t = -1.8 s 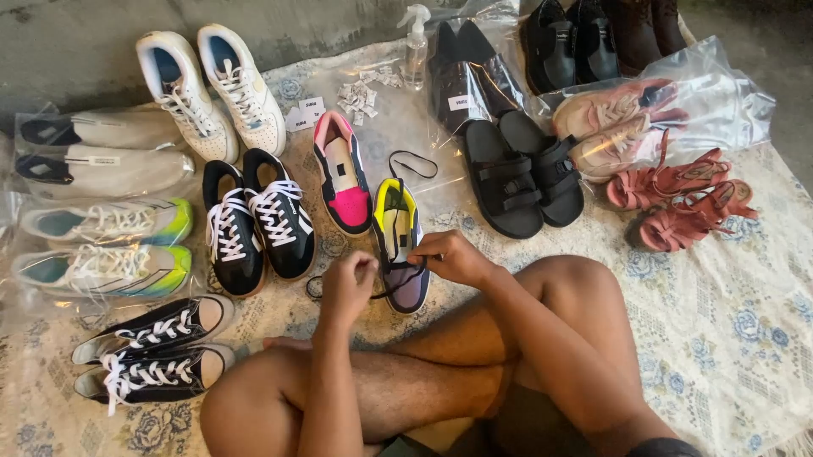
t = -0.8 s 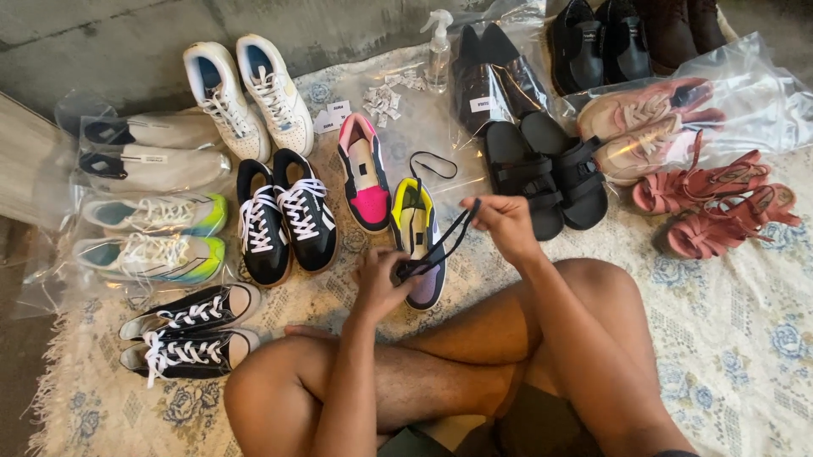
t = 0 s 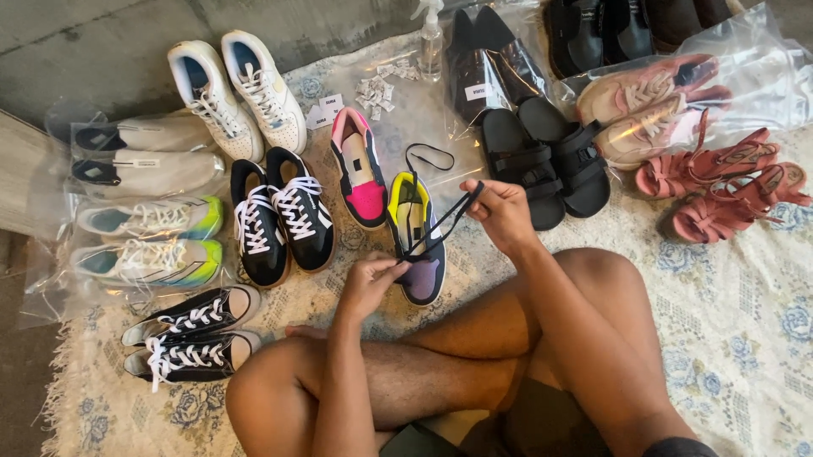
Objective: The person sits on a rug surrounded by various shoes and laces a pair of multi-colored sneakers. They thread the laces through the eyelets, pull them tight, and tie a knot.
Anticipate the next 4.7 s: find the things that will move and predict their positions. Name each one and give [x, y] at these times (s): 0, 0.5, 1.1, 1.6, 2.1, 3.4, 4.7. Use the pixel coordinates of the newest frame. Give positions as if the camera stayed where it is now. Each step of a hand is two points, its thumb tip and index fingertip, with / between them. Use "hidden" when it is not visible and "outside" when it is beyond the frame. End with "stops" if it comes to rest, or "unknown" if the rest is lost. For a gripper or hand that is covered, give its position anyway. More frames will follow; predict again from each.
black shoelace: [440, 228] [460, 228] [467, 222] [437, 231] [427, 259] [428, 259] [419, 255]
left hand: [406, 266]/[406, 268] [423, 291]/[419, 288] [409, 276]/[403, 274] [425, 266]/[423, 267] [431, 266]/[431, 264] [412, 270]/[408, 253] [387, 266]/[394, 275]
right hand: [469, 181]/[464, 182] [516, 153]/[510, 154] [577, 143]/[573, 142] [474, 210]/[475, 210] [418, 272]/[406, 254] [451, 254]/[452, 263] [450, 244]/[444, 253]

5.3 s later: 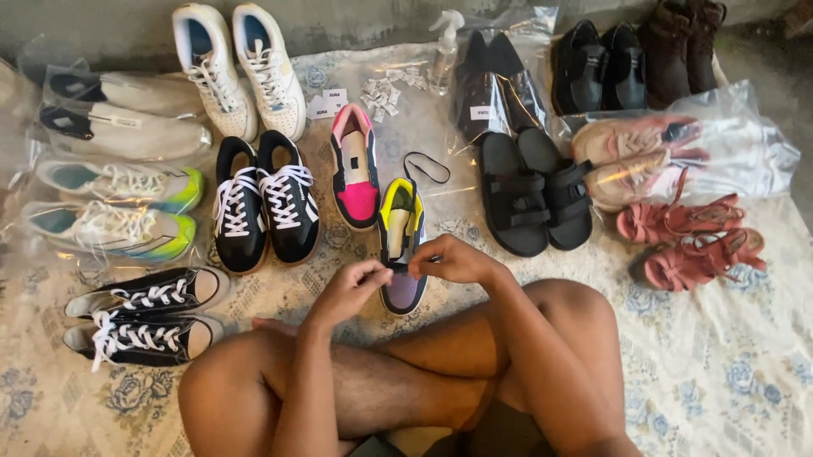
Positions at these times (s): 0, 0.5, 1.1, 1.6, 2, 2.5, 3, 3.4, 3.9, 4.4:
black shoelace: [399, 267] [375, 276] [374, 270] [374, 270] [390, 271] [386, 272] [397, 268] [400, 264] [401, 264] [413, 272]
left hand: [385, 275]/[387, 292] [339, 296]/[338, 300] [360, 283]/[359, 295] [345, 282]/[340, 262] [386, 281]/[388, 292] [381, 280]/[379, 258] [401, 274]/[405, 282] [394, 267]/[399, 272] [393, 260]/[404, 265] [405, 264]/[410, 247]
right hand: [414, 270]/[408, 276] [414, 272]/[406, 278] [410, 265]/[400, 270] [414, 268]/[404, 274] [407, 276]/[398, 286] [419, 270]/[409, 278] [417, 268]/[409, 271] [408, 276]/[409, 254] [413, 263]/[410, 261] [432, 265]/[425, 252]

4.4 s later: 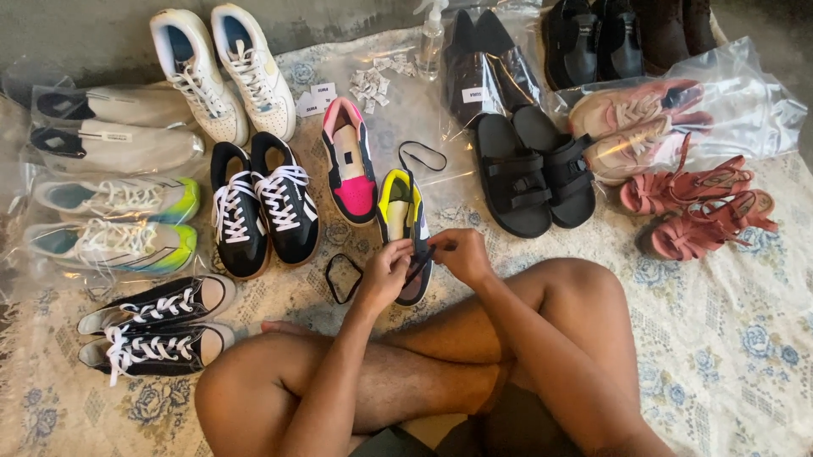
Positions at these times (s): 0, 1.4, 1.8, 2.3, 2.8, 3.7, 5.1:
black shoelace: [417, 264] [415, 264] [417, 263] [416, 261] [414, 261] [415, 261] [356, 275]
left hand: [408, 257]/[412, 239] [402, 259]/[412, 239] [404, 260]/[414, 240] [405, 260]/[411, 239] [407, 263]/[418, 237] [410, 269]/[416, 240] [416, 258]/[414, 256]

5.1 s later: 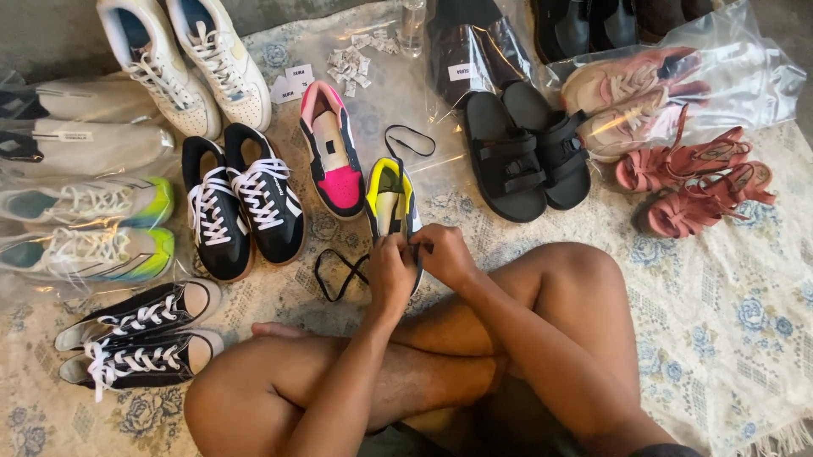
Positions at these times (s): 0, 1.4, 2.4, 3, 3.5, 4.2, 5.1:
black shoelace: [346, 272] [345, 273] [345, 272] [345, 273] [344, 272] [337, 269] [382, 253]
left hand: [408, 250]/[405, 249] [409, 251]/[406, 247] [407, 252]/[406, 247] [403, 252]/[407, 243] [400, 246]/[404, 244] [397, 242]/[396, 252] [360, 247]/[362, 251]

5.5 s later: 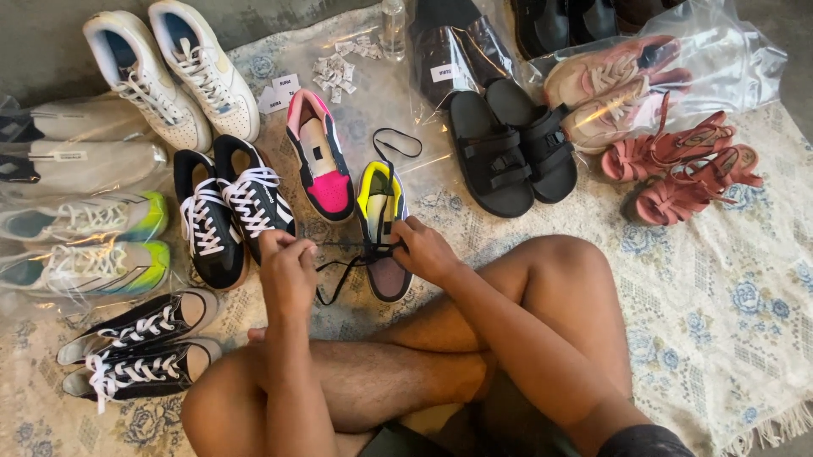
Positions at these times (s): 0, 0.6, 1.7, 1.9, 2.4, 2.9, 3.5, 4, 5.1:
black shoelace: [353, 258] [344, 268] [390, 243] [394, 244] [413, 242] [415, 237] [414, 225] [402, 237] [409, 235]
yellow and purple sneaker: [384, 228] [367, 238] [362, 246] [362, 246] [377, 235] [382, 229] stops
left hand: [310, 251]/[312, 251] [314, 253]/[312, 254] [319, 286]/[323, 285] [316, 286]/[322, 286] [382, 237]/[383, 240] [387, 247]/[383, 253] [363, 238]/[360, 244] [339, 239]/[350, 237] [388, 240]/[380, 248]
right hand: [397, 248]/[396, 239] [378, 263]/[391, 266] [441, 183]/[468, 209] [437, 189]/[467, 216] [428, 202]/[461, 221] [419, 192]/[451, 210] [442, 177]/[466, 198] [425, 197]/[443, 220] [412, 209]/[430, 228]

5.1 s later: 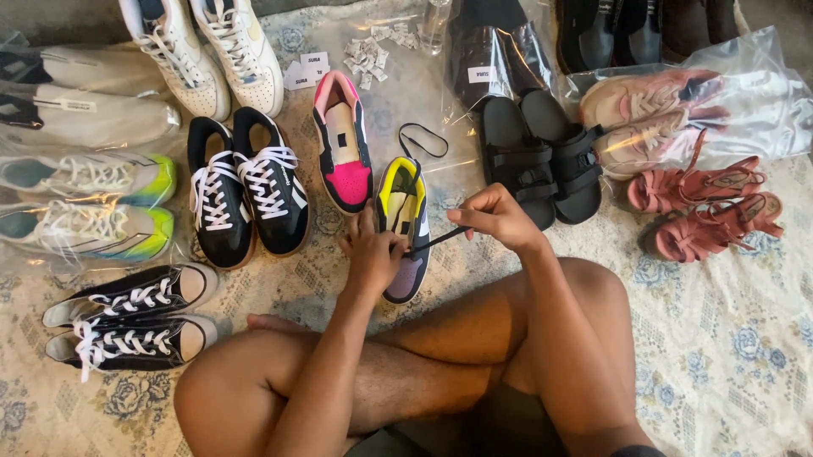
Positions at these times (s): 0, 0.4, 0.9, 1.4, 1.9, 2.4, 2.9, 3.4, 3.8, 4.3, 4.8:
black shoelace: [434, 241] [429, 245] [427, 248] [425, 247] [410, 247] [388, 253] [358, 256] [346, 249] [336, 240] [356, 260] [322, 267]
left hand: [408, 242]/[399, 248] [410, 249]/[405, 249] [408, 251]/[403, 252] [397, 248]/[395, 251] [354, 242]/[358, 240] [339, 251]/[339, 255] [305, 264]/[294, 258] [275, 257]/[275, 254] [261, 233]/[258, 230] [335, 240]/[333, 227] [402, 248]/[397, 248]
right hand: [447, 217]/[462, 239] [443, 219]/[453, 239] [440, 224]/[446, 242] [443, 221]/[460, 242] [436, 227]/[456, 249] [436, 243]/[447, 251] [434, 245]/[441, 251] [423, 233]/[439, 253] [412, 231]/[427, 256] [412, 229]/[425, 252] [403, 235]/[411, 249]

